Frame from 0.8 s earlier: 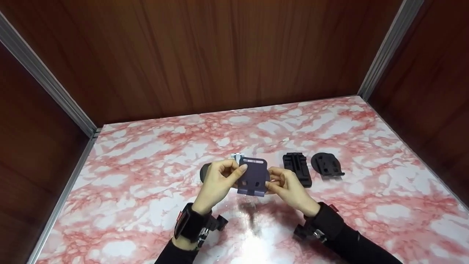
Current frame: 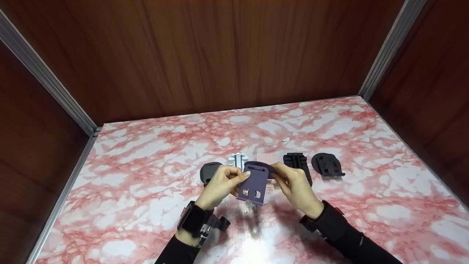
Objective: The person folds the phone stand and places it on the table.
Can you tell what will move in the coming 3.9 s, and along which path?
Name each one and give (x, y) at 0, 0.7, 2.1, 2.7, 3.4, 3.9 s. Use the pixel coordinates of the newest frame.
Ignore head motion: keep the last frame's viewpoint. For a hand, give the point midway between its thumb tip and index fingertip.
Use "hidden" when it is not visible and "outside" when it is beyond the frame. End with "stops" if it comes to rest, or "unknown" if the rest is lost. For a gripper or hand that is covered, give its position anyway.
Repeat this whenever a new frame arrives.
purple folding phone stand: (255, 183) (255, 181) (258, 177) (259, 179) (258, 181) (216, 167)
left hand: (252, 178) (252, 176) (257, 173) (258, 171) (256, 176) (214, 161)

